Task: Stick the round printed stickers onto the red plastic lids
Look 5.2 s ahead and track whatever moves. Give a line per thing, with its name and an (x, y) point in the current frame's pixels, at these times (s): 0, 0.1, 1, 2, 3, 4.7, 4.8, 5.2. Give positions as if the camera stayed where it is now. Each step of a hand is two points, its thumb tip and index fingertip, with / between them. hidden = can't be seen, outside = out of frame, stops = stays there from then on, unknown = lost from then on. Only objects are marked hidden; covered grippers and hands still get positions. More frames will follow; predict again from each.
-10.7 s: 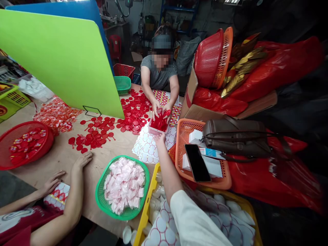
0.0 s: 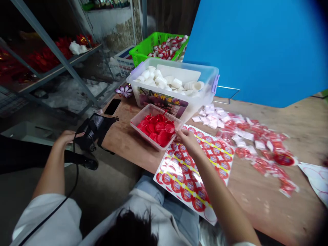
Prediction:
clear plastic tub of red lids: (156, 127) (156, 128) (159, 129) (245, 168) (167, 139) (185, 134) stops
black bag with strap: (93, 131) (94, 131) (105, 126) (113, 132) (113, 132) hidden hidden hidden
left hand: (84, 132)/(79, 133) (84, 131)/(78, 132) (103, 132)/(108, 129) (140, 161)/(139, 164) (165, 135)/(163, 131) unknown
right hand: (174, 129)/(175, 136) (174, 129)/(175, 136) (178, 131)/(179, 137) (264, 164)/(267, 176) (184, 137)/(186, 145) (233, 215)/(233, 202) (231, 214)/(231, 200) (229, 209)/(228, 203)

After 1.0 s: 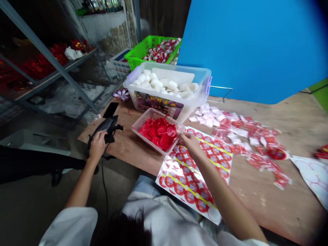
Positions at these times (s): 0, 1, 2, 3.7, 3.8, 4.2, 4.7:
clear plastic tub of red lids: (157, 131) (241, 166) (166, 141) (185, 136) stops
black bag with strap: (104, 131) (113, 136) (113, 136) hidden hidden hidden hidden
left hand: (102, 137)/(107, 134) (140, 164)/(140, 167) (163, 137)/(161, 133) unknown
right hand: (175, 132)/(177, 138) (256, 161)/(259, 172) (182, 138)/(184, 146) (231, 211)/(231, 197) (230, 209)/(229, 196) (228, 204)/(226, 199) (227, 201)/(225, 199)

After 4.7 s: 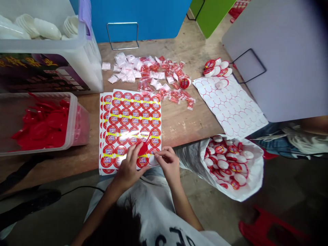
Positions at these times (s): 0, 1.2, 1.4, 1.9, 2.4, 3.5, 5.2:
red plastic lid: (142, 148) (143, 147) (144, 147) (144, 146) (145, 147) (145, 147) (134, 142)
left hand: (147, 165)/(142, 143) (149, 166)/(145, 144) (148, 166)/(144, 143) (149, 167)/(143, 142) (148, 167)/(145, 144) (148, 167)/(145, 144) (141, 156)/(131, 136)
right hand: (155, 154)/(154, 153) (158, 157)/(155, 153) (156, 159)/(156, 150) (156, 157)/(153, 153) (159, 153)/(156, 153) (157, 157)/(155, 156) (139, 162)/(140, 157)

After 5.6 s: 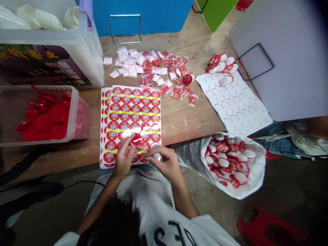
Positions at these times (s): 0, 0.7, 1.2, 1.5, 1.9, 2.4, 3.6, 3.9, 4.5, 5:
red plastic lid: (136, 139) (144, 149) (138, 144) (141, 143) (144, 145) (144, 145) (142, 148) (138, 155) (136, 149) (138, 153)
round red printed sticker: (143, 157) (152, 136) (156, 140) (144, 145) (144, 145) (144, 145) (142, 148) (138, 155) (136, 149) (138, 153)
left hand: (136, 146)/(134, 135) (144, 153)/(138, 150) (137, 146)/(133, 138) (137, 146)/(135, 137) (140, 147)/(139, 139) (142, 149)/(139, 140) (139, 149)/(118, 133) (128, 147)/(132, 152) (133, 148)/(131, 155) (136, 155)/(133, 158)
right hand: (145, 158)/(147, 158) (146, 143)/(154, 134) (157, 140)/(158, 137) (146, 145)/(148, 140) (147, 145)/(148, 142) (147, 145)/(148, 142) (142, 149)/(144, 144) (137, 154)/(140, 151) (138, 152)/(138, 145) (140, 152)/(138, 146)

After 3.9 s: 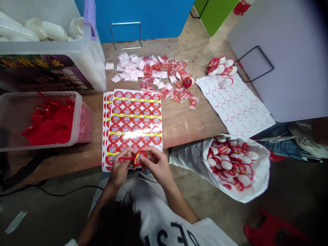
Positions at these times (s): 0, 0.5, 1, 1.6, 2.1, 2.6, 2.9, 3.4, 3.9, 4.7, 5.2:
red plastic lid: (140, 158) (137, 152) (140, 157) (141, 157) (155, 144) (182, 119) stops
round red printed sticker: (140, 158) (137, 152) (140, 157) (141, 157) (155, 144) (182, 119) stops
red plastic lid: hidden hidden hidden hidden hidden hidden hidden hidden (58, 117) (127, 136) (126, 137)
left hand: (130, 151)/(134, 156) (135, 152)/(133, 158) (137, 158)/(135, 161) (139, 157)/(138, 160) (135, 157)/(139, 153) (128, 160)/(131, 146) (128, 159)/(131, 147) unknown
right hand: (139, 158)/(141, 154) (139, 155)/(139, 148) (141, 155)/(140, 150) (142, 153)/(141, 147) (159, 143)/(158, 138) (186, 118)/(185, 116) (185, 118)/(184, 116) (152, 156)/(149, 142) (153, 151)/(150, 142) (155, 148)/(147, 147) (156, 149)/(147, 148)

